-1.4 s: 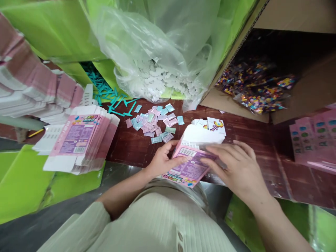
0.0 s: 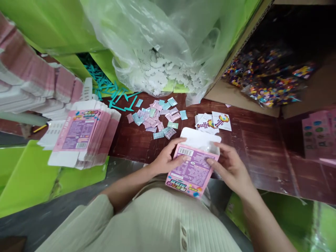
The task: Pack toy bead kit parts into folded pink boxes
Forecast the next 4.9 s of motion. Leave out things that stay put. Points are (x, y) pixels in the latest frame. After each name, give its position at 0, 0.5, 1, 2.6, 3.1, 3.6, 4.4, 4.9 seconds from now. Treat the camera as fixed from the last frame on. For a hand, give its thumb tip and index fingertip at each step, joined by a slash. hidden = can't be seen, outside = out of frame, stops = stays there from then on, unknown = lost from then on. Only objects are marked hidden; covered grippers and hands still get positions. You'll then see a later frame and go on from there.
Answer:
pink bead kit box: (192, 165) (188, 177) (185, 181) hidden hidden hidden hidden hidden
pink bead kit box: (78, 133) (78, 133) (78, 133) hidden (184, 145) (190, 149) (191, 164) (181, 159)
left hand: (187, 159)/(184, 141) (181, 153)/(177, 149) (182, 156)/(180, 153) unknown
right hand: (210, 159)/(213, 141) (209, 164)/(204, 159) (199, 160)/(202, 160) unknown

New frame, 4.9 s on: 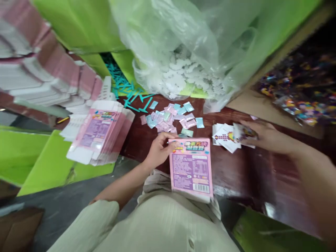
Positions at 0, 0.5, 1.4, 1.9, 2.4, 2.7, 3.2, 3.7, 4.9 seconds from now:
pink bead kit box: (191, 168) (165, 160) (164, 160) (175, 165) (187, 152) (187, 147) (168, 146) (156, 144) (158, 146)
bead pattern card: (244, 133) (187, 109) (154, 106) (147, 102) (203, 126) hidden hidden hidden hidden
left hand: (178, 142)/(173, 140) (150, 122)/(151, 118) (151, 132)/(152, 123) (166, 171)/(179, 144) (182, 150)/(176, 134) (186, 145)/(182, 134) (162, 141)/(159, 135) (148, 141)/(145, 137) (141, 138)/(145, 136)
right hand: (238, 138)/(239, 125) (184, 108)/(191, 105) (151, 108)/(156, 110) (148, 102)/(150, 99) (211, 129)/(211, 129) (250, 102)/(257, 82) unknown

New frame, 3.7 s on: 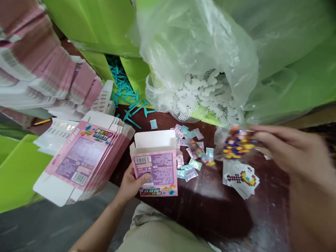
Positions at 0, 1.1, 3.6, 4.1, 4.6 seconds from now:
pink bead kit box: (155, 168) (159, 173) (201, 182) (223, 206) (244, 221)
white plastic pegboard: hidden hidden (276, 174) outside outside
bag of colorful beads: hidden (186, 105) (301, 192) (314, 249) hidden
left hand: (151, 174)/(146, 165) (144, 174)/(147, 165) (199, 213)/(201, 180) (226, 238)/(221, 200) outside/(233, 192)

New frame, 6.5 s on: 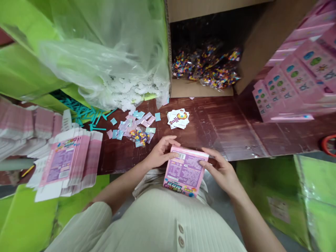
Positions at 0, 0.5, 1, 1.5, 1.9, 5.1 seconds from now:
pink bead kit box: (185, 172) (281, 135) hidden hidden hidden hidden
stack of packed pink boxes: (294, 84) (294, 84) (294, 84) outside outside hidden
left hand: (179, 154)/(176, 138) (294, 70)/(270, 80) unknown

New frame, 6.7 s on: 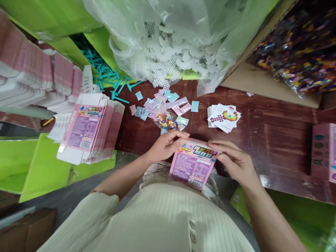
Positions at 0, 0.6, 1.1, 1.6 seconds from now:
pink bead kit box: (193, 164) (190, 160) (181, 161) (164, 153)
bead pattern card: (225, 117) (225, 117) (229, 103) (193, 101)
left hand: (186, 141)/(187, 137) (179, 141)/(179, 140) (175, 145)/(177, 141) (148, 149)/(144, 137)
right hand: (212, 152)/(207, 144) (217, 129)/(213, 119) (229, 93)/(232, 99) (189, 101)/(195, 97)

